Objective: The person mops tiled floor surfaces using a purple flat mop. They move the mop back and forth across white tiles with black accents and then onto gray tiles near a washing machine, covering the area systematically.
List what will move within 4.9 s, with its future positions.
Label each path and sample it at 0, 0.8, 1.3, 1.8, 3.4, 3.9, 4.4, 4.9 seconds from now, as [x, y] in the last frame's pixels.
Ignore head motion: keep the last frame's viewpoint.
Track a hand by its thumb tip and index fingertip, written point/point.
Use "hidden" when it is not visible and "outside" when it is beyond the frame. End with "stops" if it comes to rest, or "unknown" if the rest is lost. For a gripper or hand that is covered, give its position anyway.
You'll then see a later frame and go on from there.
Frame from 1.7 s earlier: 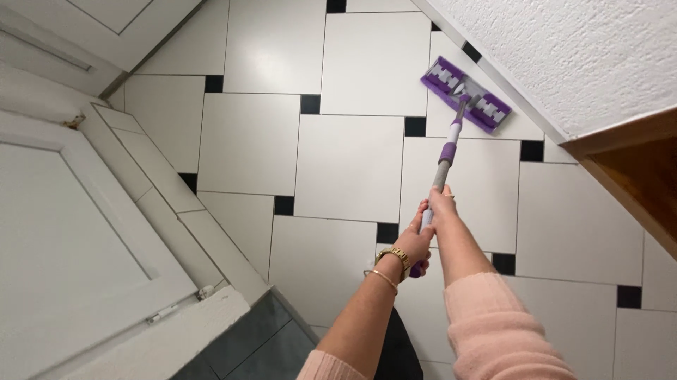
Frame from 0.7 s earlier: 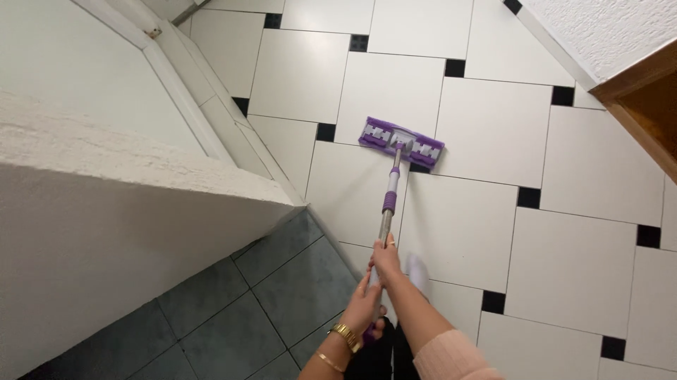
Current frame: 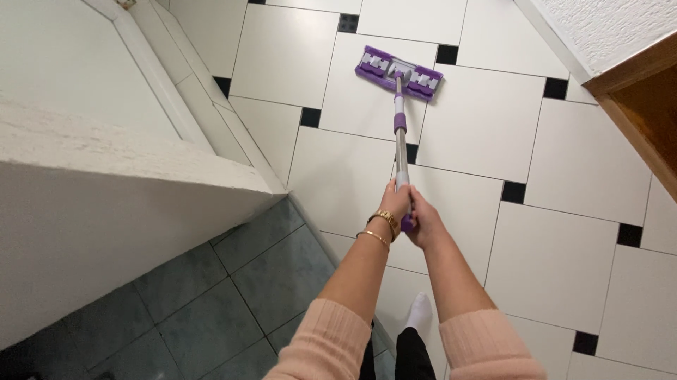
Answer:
purple flat mop: [400, 121] [381, 232] [367, 202] [299, 131] [407, 288] [437, 258] [451, 213] [435, 270]
left hand: [408, 183]/[398, 180] [436, 292]/[415, 284] [374, 213]/[385, 221] [325, 156]/[323, 157] [410, 289]/[408, 294] [448, 285]/[439, 271] [424, 244]/[422, 244] [407, 293]/[410, 275]
right hand: [410, 185]/[409, 203] [420, 296]/[422, 314] [406, 273]/[412, 264] [325, 183]/[327, 175] outside [441, 337]/[434, 351] [450, 277]/[441, 280] [407, 351]/[397, 353]

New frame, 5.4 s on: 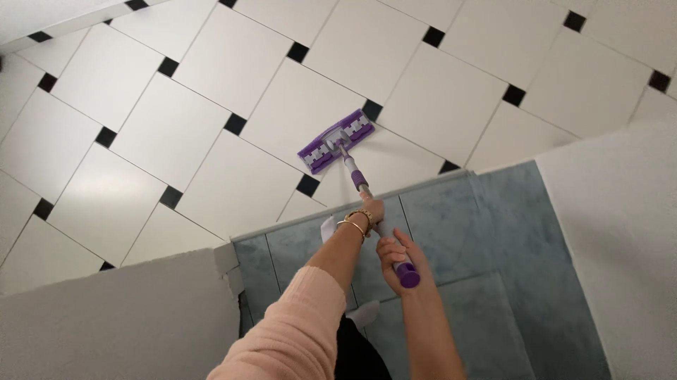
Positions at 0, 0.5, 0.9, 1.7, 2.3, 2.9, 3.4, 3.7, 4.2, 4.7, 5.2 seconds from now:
purple flat mop: [358, 178] [453, 317] [481, 342] [462, 218] [506, 304] outside [496, 354] [420, 252] [340, 188] [361, 237] [419, 351]
left hand: [375, 202]/[359, 194] [453, 314]/[446, 327] [487, 346]/[477, 335] [481, 264]/[467, 265] [533, 362]/[493, 320] outside outside/[500, 376] [446, 287]/[430, 276] [374, 223]/[361, 214] [399, 268]/[374, 248] [458, 377]/[434, 351]
right hand: [397, 232]/[393, 239] outside outside [480, 272]/[473, 273] [526, 373]/outside outside outside [457, 317]/[455, 330] [377, 239]/[377, 247] [410, 298]/[407, 311] outside

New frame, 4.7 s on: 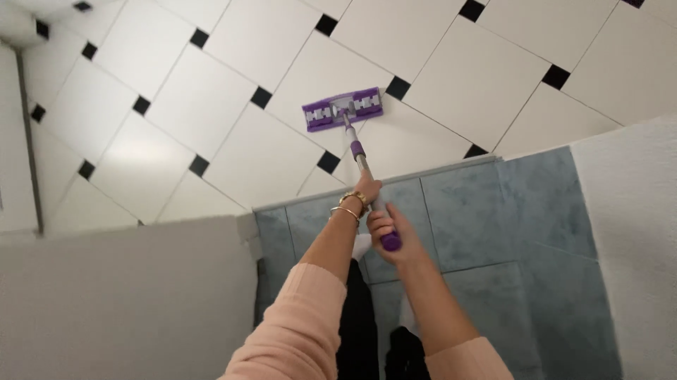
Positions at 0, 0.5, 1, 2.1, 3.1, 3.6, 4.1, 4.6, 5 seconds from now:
purple flat mop: [357, 149] [387, 265] [364, 253] [250, 157] [252, 230] [181, 163] [250, 185] [411, 254] [516, 331]
left hand: [385, 187]/[366, 171] [418, 301]/[402, 279] [401, 294]/[388, 282] [282, 212]/[285, 207] [301, 294]/[301, 284] [206, 224]/[210, 219] [287, 213]/[289, 215] [426, 278]/[424, 285] [511, 343]/[504, 349]
right hand: [388, 209]/[382, 217] [428, 346]/[428, 346] [411, 324]/[407, 329] [286, 201]/[291, 216] [301, 268]/[308, 273] [218, 194]/[224, 198] [280, 232]/[286, 232] [445, 329]/[442, 327] outside

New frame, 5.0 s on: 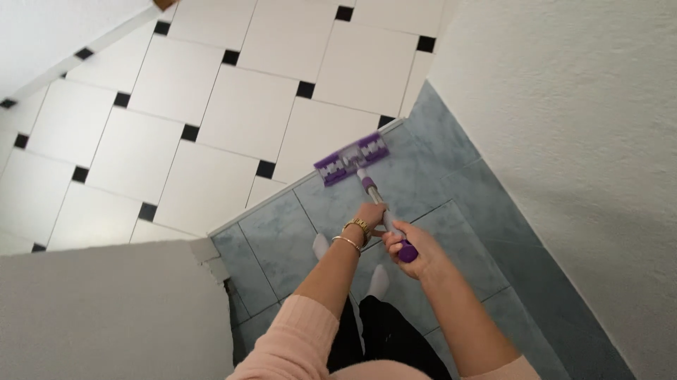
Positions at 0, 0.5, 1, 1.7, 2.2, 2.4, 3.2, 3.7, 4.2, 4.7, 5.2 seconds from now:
purple flat mop: [368, 184] [440, 213] [314, 189] [254, 151] [270, 158] [277, 148] [268, 136] [281, 124] [292, 131] [283, 148] [290, 184]
left hand: [385, 206]/[384, 215] [430, 235]/[436, 225] [294, 158]/[315, 162] [237, 134]/[249, 128] [224, 125]/[232, 123] [230, 107]/[243, 107] [224, 94]/[234, 103] [247, 62]/[255, 69] [258, 61]/[266, 81] [259, 88]/[268, 105] [275, 124]/[282, 141]
right hand: [392, 223]/[393, 232] [465, 226]/[463, 232] [329, 173]/[323, 176] [257, 171]/[259, 169] [268, 155]/[268, 162] [278, 145]/[279, 148] [239, 117]/[236, 113] [263, 95]/[261, 110] [275, 105]/[280, 102] [269, 129]/[268, 112] [278, 150]/[279, 137]

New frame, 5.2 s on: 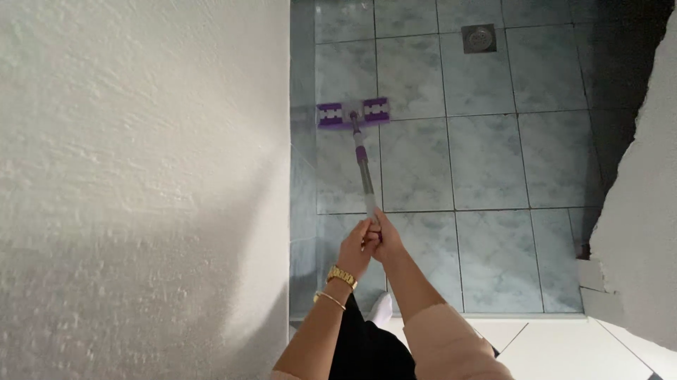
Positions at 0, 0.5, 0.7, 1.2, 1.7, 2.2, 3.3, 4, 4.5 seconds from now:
purple flat mop: [361, 154] [351, 93] [348, 61] outside outside [363, 17] [417, 75] outside outside
left hand: [375, 239]/[368, 216] [366, 168]/[360, 149] [361, 136]/[353, 120] [357, 62]/[352, 49] [361, 38]/[359, 26] [379, 83]/[378, 71] [446, 124]/[438, 133] [433, 32]/[431, 45] [435, 24]/[431, 38]
right hand: [375, 206]/[372, 224] [366, 142]/[363, 155] [361, 113]/[357, 127] [357, 45]/[357, 58] [360, 22]/[361, 32] [382, 68]/[380, 77] [444, 128]/[440, 135] [432, 34]/[428, 36] [431, 32]/[427, 34]

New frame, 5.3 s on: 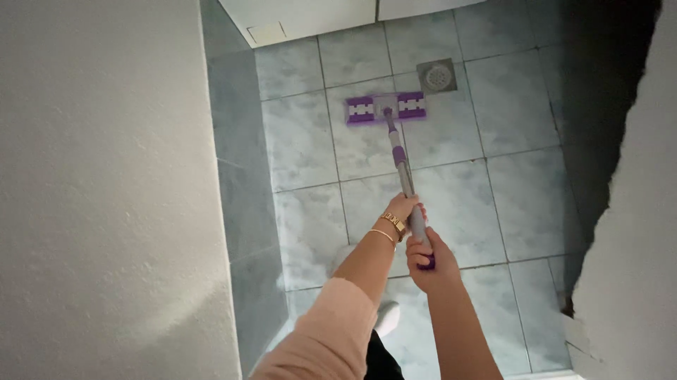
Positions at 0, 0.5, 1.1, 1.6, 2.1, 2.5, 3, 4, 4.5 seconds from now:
purple flat mop: [399, 155] [418, 161] [421, 74] [428, 30] [440, 57] [470, 114] [476, 129] outside [524, 23]
left hand: [429, 201]/[423, 201] [443, 206]/[440, 204] [432, 121]/[430, 128] [442, 95]/[440, 96] [454, 105]/[450, 115] [490, 162]/[478, 168] [464, 173]/[463, 176] [495, 52]/[497, 46] [495, 60]/[493, 63]
right hand: [427, 227]/[421, 237] [451, 232]/[446, 245] [443, 132]/[439, 144] [445, 87]/[439, 99] [462, 117]/[455, 129] [488, 185]/[480, 194] [478, 196]/[468, 201] [517, 37]/[509, 49] [489, 92]/[480, 98]

